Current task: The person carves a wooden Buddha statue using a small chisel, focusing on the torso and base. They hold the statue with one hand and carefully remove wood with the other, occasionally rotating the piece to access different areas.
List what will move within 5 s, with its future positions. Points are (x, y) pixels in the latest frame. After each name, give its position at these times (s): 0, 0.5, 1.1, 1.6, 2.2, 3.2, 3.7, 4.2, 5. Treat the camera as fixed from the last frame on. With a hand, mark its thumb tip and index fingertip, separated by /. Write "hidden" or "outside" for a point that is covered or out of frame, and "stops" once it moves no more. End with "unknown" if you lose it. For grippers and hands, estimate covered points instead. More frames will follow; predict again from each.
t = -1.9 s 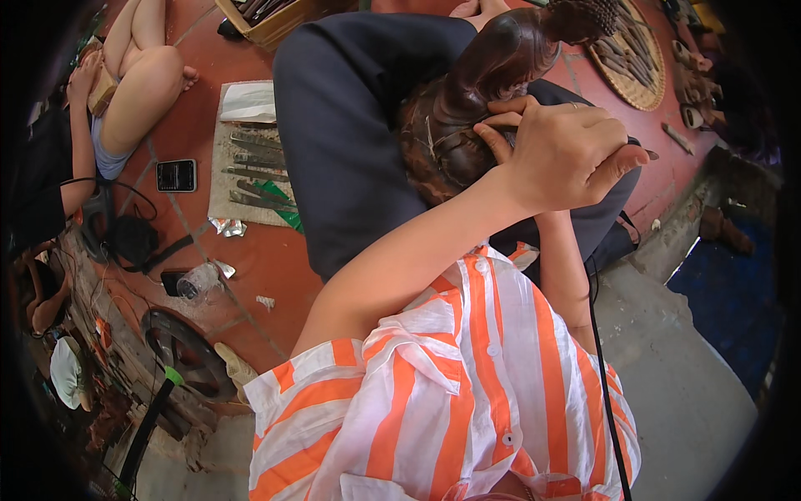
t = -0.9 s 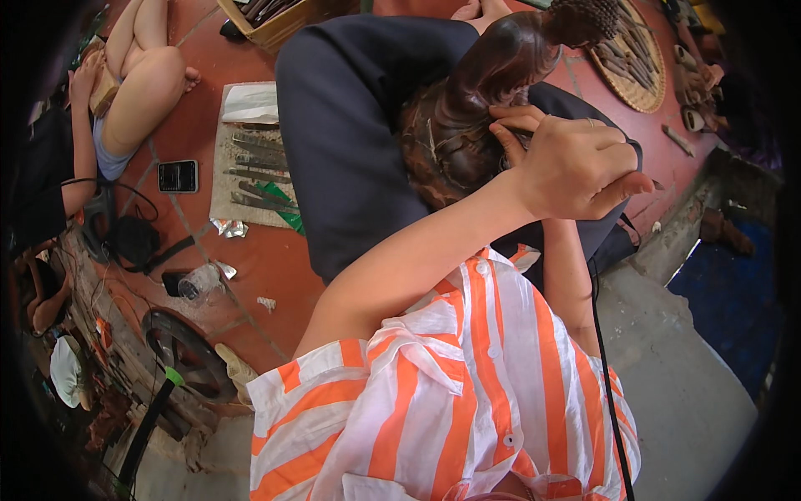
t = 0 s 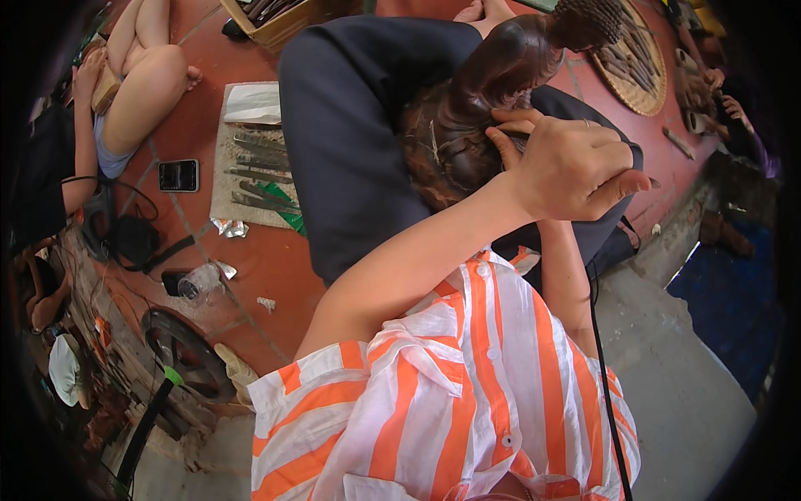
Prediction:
dark wooden Buddha statue: (486, 95) (486, 96) (484, 94) (486, 93) (488, 95) (486, 107) (471, 89) (472, 91) (491, 95)
small flat metal chisel: (577, 155) (574, 158) (578, 159) (565, 135) (575, 144) (601, 193) (564, 140) (581, 131) (592, 177)
left hand: (649, 192)/(607, 174) (650, 198)/(607, 177) (656, 198)/(614, 182) (641, 151)/(597, 153) (648, 159)/(598, 159) (665, 263)/(637, 231) (646, 161)/(609, 150) (650, 152)/(617, 142) (662, 230)/(633, 203)
right hand: (487, 131)/(494, 123) (486, 131)/(494, 119) (485, 131)/(494, 119) (473, 130)/(484, 122) (477, 125)/(489, 118) (533, 165)/(540, 155) (482, 128)/(486, 122) (486, 139)/(486, 131) (519, 146)/(522, 134)

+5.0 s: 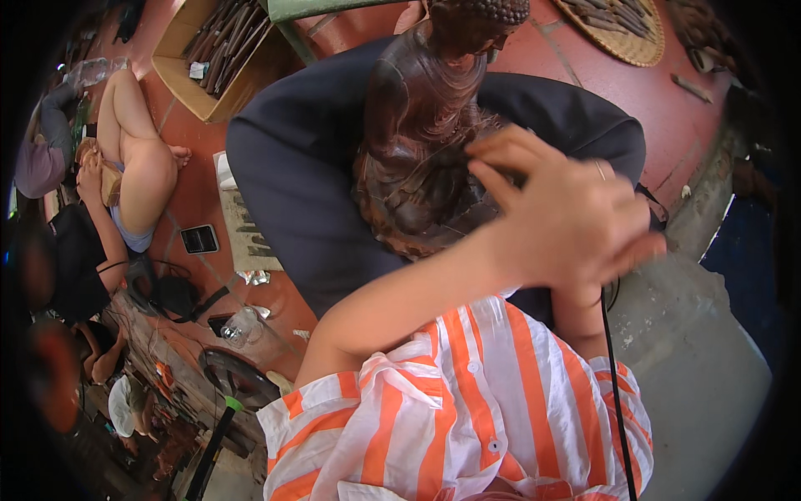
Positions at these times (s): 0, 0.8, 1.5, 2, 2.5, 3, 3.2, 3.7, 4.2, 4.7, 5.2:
small flat metal chisel: (557, 194) (519, 168) (529, 192) (525, 190) (522, 240) (547, 255) (561, 256) (525, 176) (525, 169) (523, 188) (519, 181)
left hand: (654, 250)/(616, 217) (623, 201)/(577, 185) (624, 227)/(576, 214) (619, 246)/(572, 226) (619, 259)/(575, 248) (585, 324)/(620, 281) (612, 308)/(613, 278) (622, 205)/(582, 190) (627, 201)/(584, 191) (628, 218)/(578, 210) (622, 214)/(575, 205)
right hand: (469, 173)/(471, 157) (432, 170)/(426, 144) (444, 200)/(429, 157) (487, 213)/(432, 158) (444, 235)/(443, 206) (622, 276)/(590, 258) (560, 232)/(518, 195) (440, 185)/(437, 135) (443, 180)/(439, 141) (443, 187)/(439, 153) (439, 178)/(436, 153)

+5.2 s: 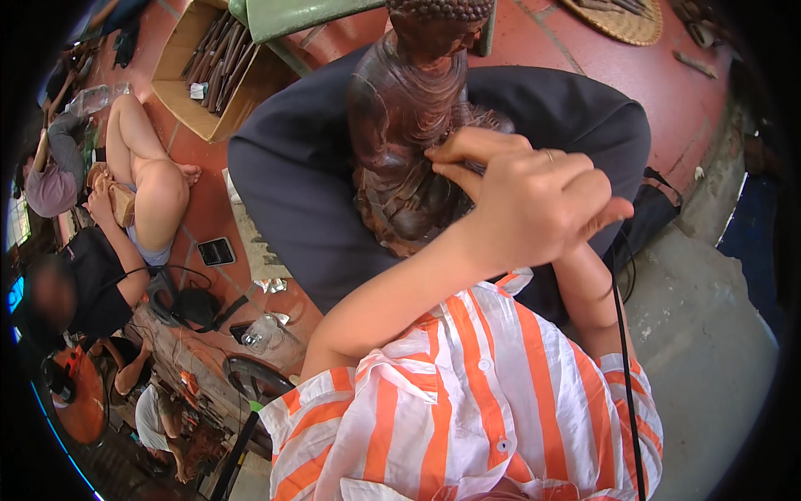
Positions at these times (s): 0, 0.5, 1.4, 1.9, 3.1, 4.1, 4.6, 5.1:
small flat metal chisel: (516, 182) (516, 179) (527, 168) (516, 148) (507, 238) (517, 192) (523, 171) (520, 211)
left hand: (624, 210)/(575, 203) (620, 212)/(573, 204) (629, 181)/(583, 177) (621, 157)/(572, 160) (585, 297)/(547, 276) (623, 245)/(572, 227) (634, 201)/(581, 195) (630, 251)/(576, 231)
right hand: (436, 184)/(432, 157) (434, 187)/(433, 158) (443, 162)/(436, 149) (438, 157)/(432, 145) (443, 223)/(444, 181) (444, 208)/(442, 165) (449, 185)/(440, 154) (463, 221)/(437, 177)

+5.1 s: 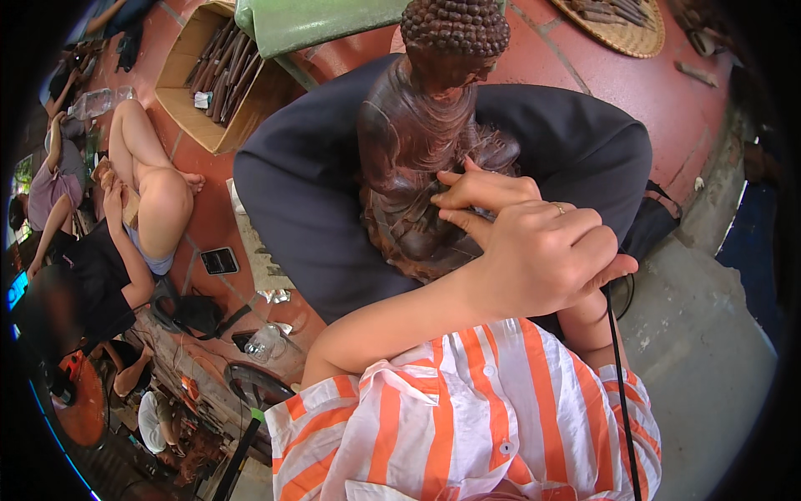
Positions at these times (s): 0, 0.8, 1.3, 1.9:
small flat metal chisel: (523, 233) (508, 258) (518, 199) (519, 178)
left hand: (629, 273)/(576, 252) (566, 326)/(544, 309) (621, 228)/(578, 217) (619, 186)/(580, 186)
right hand: (467, 242)/(442, 197) (445, 228)/(448, 213) (457, 224)/(443, 174) (434, 191)/(441, 171)

